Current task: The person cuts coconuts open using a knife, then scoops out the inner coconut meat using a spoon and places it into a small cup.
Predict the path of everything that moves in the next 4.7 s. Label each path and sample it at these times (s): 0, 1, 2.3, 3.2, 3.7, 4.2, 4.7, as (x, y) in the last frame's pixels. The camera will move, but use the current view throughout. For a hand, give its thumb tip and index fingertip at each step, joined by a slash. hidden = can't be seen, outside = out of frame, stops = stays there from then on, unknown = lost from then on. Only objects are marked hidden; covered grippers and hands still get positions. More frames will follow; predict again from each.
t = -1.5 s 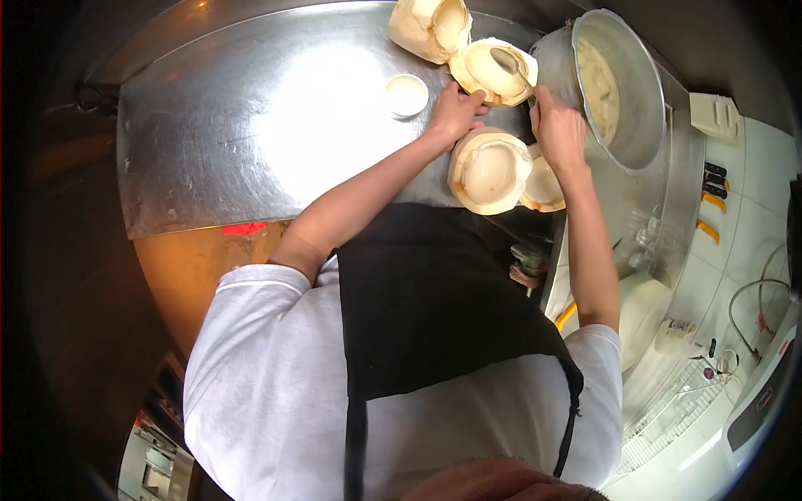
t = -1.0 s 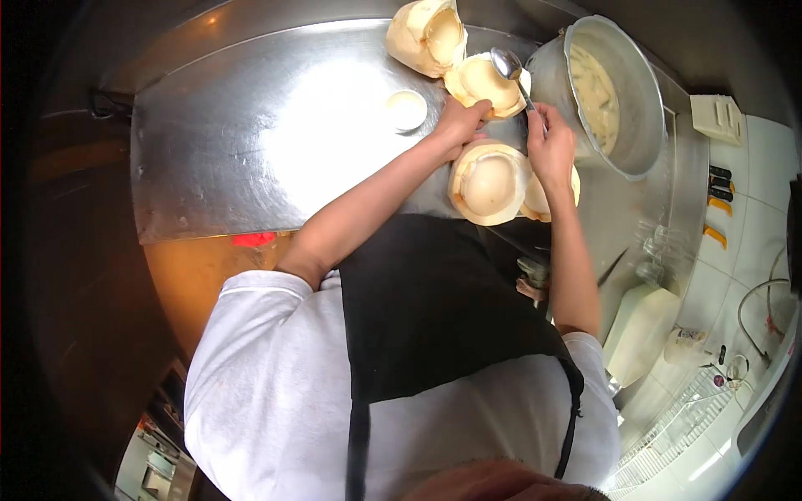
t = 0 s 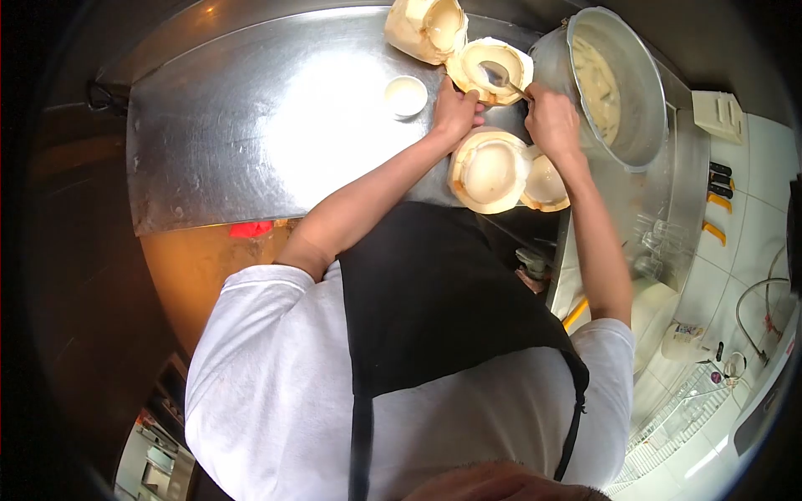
metal spoon: (509, 83) (503, 85) (523, 188) (533, 239) (535, 245) (511, 184) (488, 221)
split coconut with joined halves: (460, 51) (485, 99) (485, 99) (485, 99) (485, 99) hidden hidden
left hand: (475, 94)/(463, 81) (456, 107)/(462, 75) (487, 155)/(471, 131) (484, 180)/(470, 142) (487, 184)/(473, 145) (489, 180)/(482, 144) (487, 185)/(479, 151)
right hand: (537, 105)/(533, 98) (531, 115)/(521, 105) (550, 224)/(550, 213) (547, 268)/(547, 254) (549, 271)/(550, 255) (529, 222)/(524, 194) (503, 241)/(495, 216)

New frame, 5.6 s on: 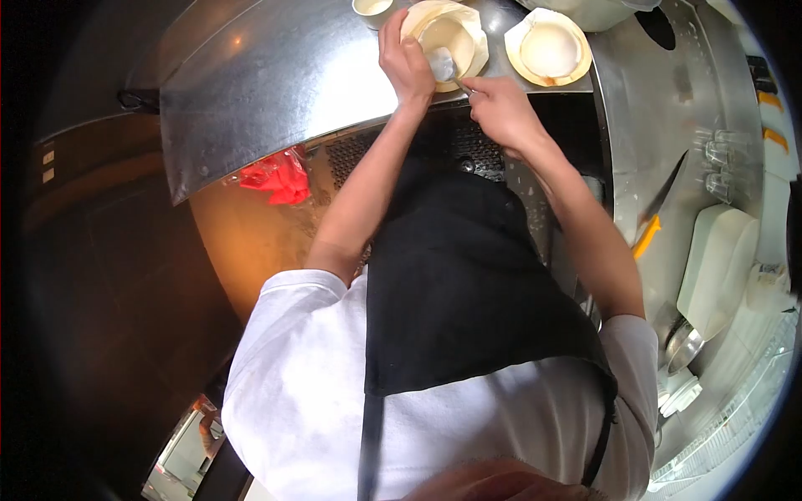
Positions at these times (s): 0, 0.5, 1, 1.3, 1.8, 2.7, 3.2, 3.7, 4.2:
metal spoon: (454, 78) (456, 75) (472, 71) (464, 81) (455, 87) (457, 90) (459, 84) (478, 32) (451, 58)
left hand: (412, 36)/(398, 14) (432, 11)/outside (438, 23)/(407, 13) (434, 26)/(405, 18) (426, 34)/(398, 24) (443, 37)/(413, 23) (411, 38)/(389, 33) (401, 20)/(388, 24) (402, 18)/(386, 25)
right hand: (477, 97)/(464, 86) (483, 109)/(473, 83) (485, 107)/(483, 90) (482, 100)/(470, 81) (477, 102)/(464, 87) (481, 107)/(464, 92) (485, 98)/(467, 89) (512, 72)/(490, 36) (479, 86)/(463, 64)

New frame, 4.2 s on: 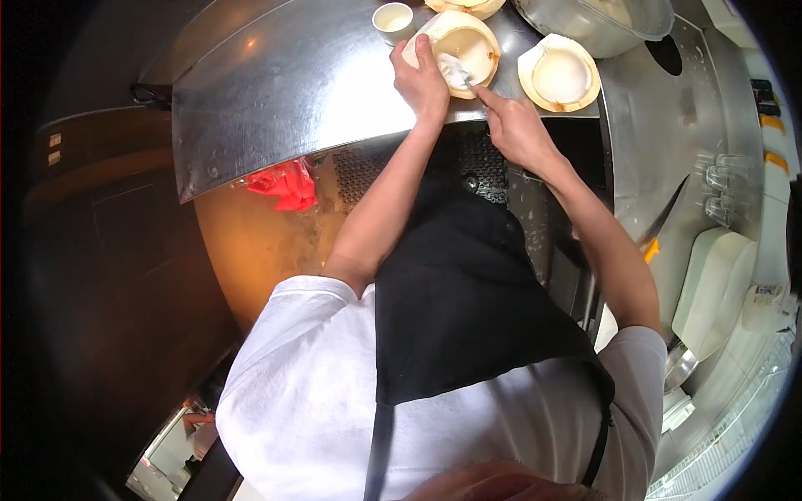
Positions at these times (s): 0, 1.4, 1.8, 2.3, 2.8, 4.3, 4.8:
metal spoon: (466, 81) (473, 87) (472, 72) (497, 45) (490, 77) (474, 2) (487, 17)
larger coconut half: (456, 54) (465, 57) (459, 45) (461, 46) (471, 45) (438, 40) (438, 40)
left hand: (421, 38)/(404, 44) (448, 36)/(422, 35) (431, 62)/(416, 61) (428, 26)/(411, 26) (449, 33)/(436, 20) (408, 27)/outside (418, 31)/outside
right hand: (492, 110)/(477, 88) (488, 105)/(478, 88) (490, 91)/(478, 77) (527, 80)/(513, 56) (510, 107)/(503, 82) (516, 20)/(498, 6) (527, 31)/(510, 21)

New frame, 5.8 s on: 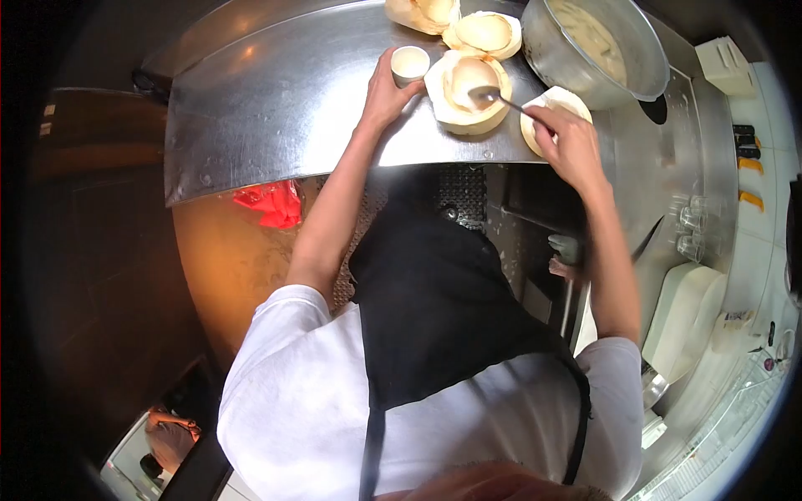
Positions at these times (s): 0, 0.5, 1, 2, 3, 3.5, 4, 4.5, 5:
metal spoon: (506, 103) (486, 74) (494, 78) (515, 106) (419, 40) (499, 99) (508, 136) (492, 159) (518, 154)
larger coconut half: (469, 91) (469, 91) (470, 98) (482, 103) (469, 96) (476, 98) (494, 117) (506, 133) (515, 148)
left hand: (426, 85)/(398, 51) (410, 112)/(386, 94) (447, 103)/(434, 84) (473, 96)/(473, 72) (379, 67)/(380, 57) (454, 91)/(440, 85) (455, 108)/(448, 91) (461, 122)/(452, 102) (466, 132)/(460, 110)
right hand: (539, 121)/(530, 107) (519, 100)/(511, 86) (523, 98)/(516, 85) (542, 123)/(531, 116) (444, 34)/(449, 30) (527, 122)/(519, 107) (530, 166)/(526, 146) (505, 190)/(507, 168) (529, 187)/(529, 171)

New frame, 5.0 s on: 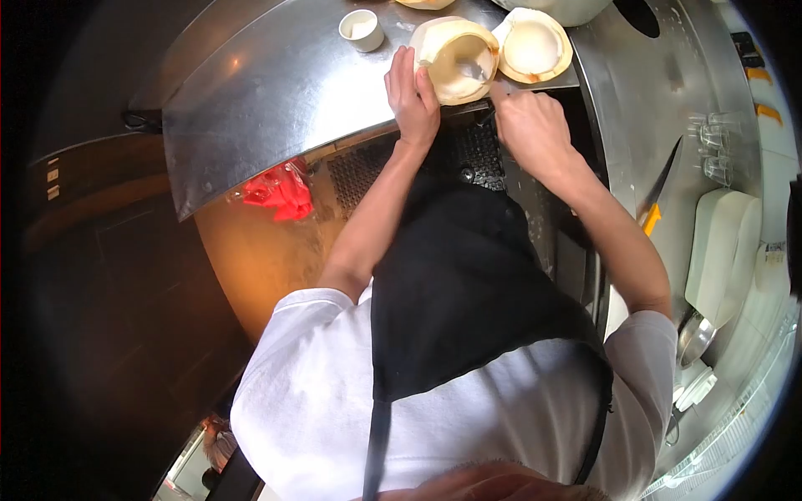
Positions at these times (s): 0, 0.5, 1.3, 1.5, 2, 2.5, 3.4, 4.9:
metal spoon: (482, 78) (472, 92) (478, 56) (479, 49) (453, 49) (478, 52) (483, 74) (425, 40)
larger coconut half: (454, 60) (461, 60) (449, 45) (450, 43) (432, 53) (437, 54) (468, 61) (401, 94)
left hand: (423, 70)/(411, 51) (432, 71)/(421, 51) (413, 50)/(400, 41) (412, 45)/(405, 40) (398, 31)/(398, 32) (410, 27)/(408, 24) (440, 31)/(434, 28) (341, 88)/(349, 79)
right hand: (505, 110)/(501, 93) (501, 120)/(485, 113) (500, 82)/(491, 67) (506, 71)/(495, 54) (506, 58)/(485, 48) (519, 63)/(505, 53) (513, 103)/(512, 89) (459, 62)/(447, 48)

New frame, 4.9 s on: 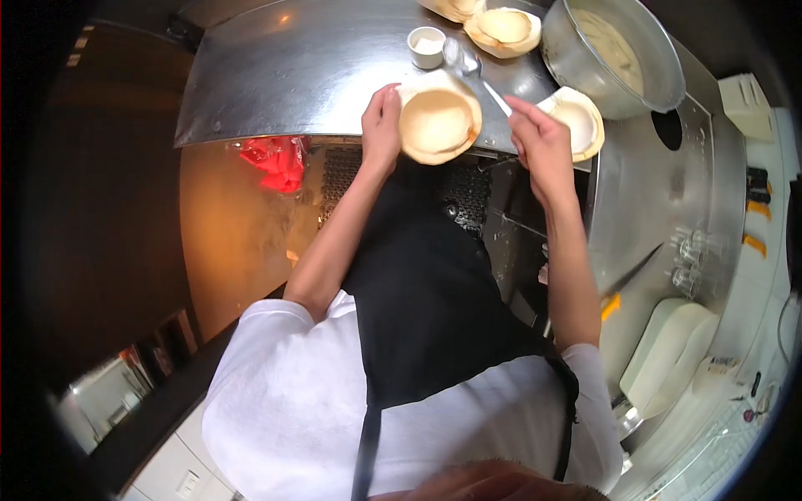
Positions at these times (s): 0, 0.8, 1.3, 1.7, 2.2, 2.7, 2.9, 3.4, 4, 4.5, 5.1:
metal spoon: (487, 86) (433, 44) (379, 70) (552, 134) (547, 116) (564, 77) (538, 45) (345, 118) (660, 149) (640, 157) (590, 126)
split coconut with joined halves: (482, 21) (482, 21) (482, 21) (482, 21) (460, 3) outside (288, 44) (310, 399) hidden hidden hidden
larger coconut half: (437, 120) (305, 245) (321, 390) (321, 390) (321, 390) (321, 390) (321, 390) hidden hidden hidden hidden
smaller coconut half: (570, 124) (570, 124) (570, 124) (570, 124) (570, 124) (570, 124) (570, 124) (570, 124) (570, 124) (580, 116) (532, 78)
left hand: (393, 92)/(400, 87) (267, 276)/(271, 265) (302, 347)/(306, 336) (356, 74)/(362, 70) outside outside (217, 99)/(225, 92) (320, 430)/(325, 423) (390, 184)/(398, 180) (583, 93)/(574, 82) (535, 67)/(522, 44)
right hand: (508, 118)/(502, 101) (444, 54)/(444, 63) (397, 89)/(396, 86) (554, 175)/(549, 162) (561, 150)/(553, 138) (576, 108)/(566, 90) (559, 95)/(543, 75) (403, 157)/(389, 136) (652, 208)/(645, 188) (653, 197)/(647, 186) (602, 158)/(601, 141)

